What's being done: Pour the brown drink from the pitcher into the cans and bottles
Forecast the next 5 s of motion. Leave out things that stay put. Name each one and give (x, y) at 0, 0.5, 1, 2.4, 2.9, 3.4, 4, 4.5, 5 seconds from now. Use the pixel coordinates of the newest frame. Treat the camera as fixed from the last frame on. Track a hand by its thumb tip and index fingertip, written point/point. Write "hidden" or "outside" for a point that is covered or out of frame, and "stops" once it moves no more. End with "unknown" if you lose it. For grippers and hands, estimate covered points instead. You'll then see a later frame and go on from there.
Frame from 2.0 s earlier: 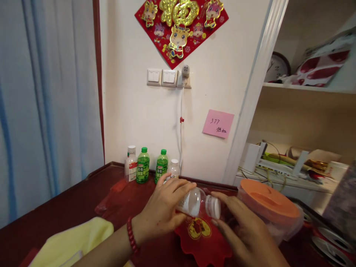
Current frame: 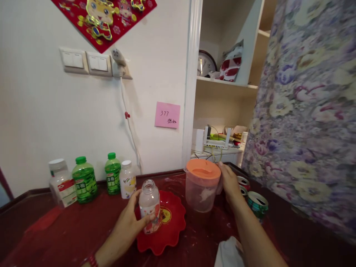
clear pitcher with orange lid: (202, 185) (202, 186) (198, 189) hidden (165, 191) (159, 191) (156, 191) (152, 192) (144, 193)
left hand: (153, 209)/(144, 190) (154, 215)/(148, 192) (155, 217)/(150, 194) (156, 230)/(153, 200) stops
right hand: (219, 162)/(216, 167) (222, 170)/(216, 171) (220, 170)/(217, 182) unknown

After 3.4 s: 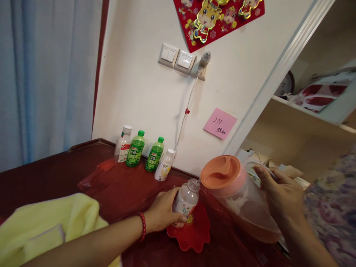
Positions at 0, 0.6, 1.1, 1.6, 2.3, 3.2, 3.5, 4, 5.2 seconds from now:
clear pitcher with orange lid: (239, 197) (239, 195) (239, 194) (240, 193) (242, 192) stops
right hand: (255, 165)/(257, 178) (252, 163)/(255, 176) (251, 162)/(258, 178) (253, 160)/(259, 177) (254, 159)/(259, 173) (255, 159)/(260, 170) stops

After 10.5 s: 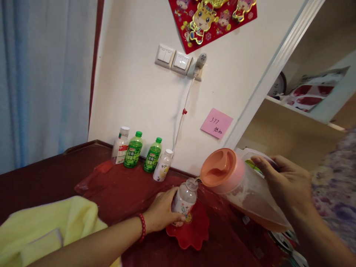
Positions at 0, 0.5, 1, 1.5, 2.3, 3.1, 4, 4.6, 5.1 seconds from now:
clear pitcher with orange lid: (242, 188) (242, 188) (242, 188) (242, 187) (242, 187) (240, 188) (240, 188) (237, 193) (238, 210)
right hand: (252, 156)/(257, 167) (252, 156)/(256, 167) (252, 156)/(257, 168) (251, 156)/(257, 168) (251, 156)/(257, 168) (249, 157)/(255, 169) (250, 158)/(256, 169) (252, 163)/(261, 181) (268, 192)/(262, 208)

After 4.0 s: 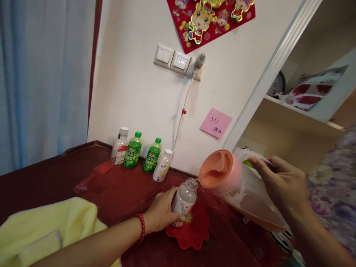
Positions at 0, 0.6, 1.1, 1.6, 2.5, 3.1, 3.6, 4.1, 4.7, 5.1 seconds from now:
white bottle cap: hidden hidden hidden hidden hidden outside (174, 245) (195, 181) stops
clear pitcher with orange lid: (240, 188) (236, 193) (238, 210) (242, 216) (247, 215) stops
left hand: (183, 219)/(184, 192) (181, 217)/(184, 193) (181, 213)/(181, 188) (182, 208)/(179, 185) (183, 207)/(180, 184) (185, 212)/(182, 188) (184, 214)/(183, 190) (181, 218)/(185, 193) (181, 218)/(186, 193) (183, 215)/(185, 189)
right hand: (250, 158)/(255, 168) (251, 163)/(260, 181) (267, 192)/(262, 208) (277, 210)/(261, 217) unknown

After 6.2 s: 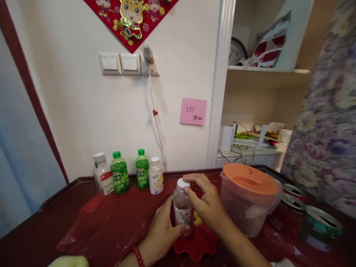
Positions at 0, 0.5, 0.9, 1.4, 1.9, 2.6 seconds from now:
right hand: (187, 187)/(183, 182) (185, 188)/(185, 184) (185, 188)/(182, 181) (183, 189)/(183, 176) (185, 187)/(182, 174) (184, 186)/(185, 181)

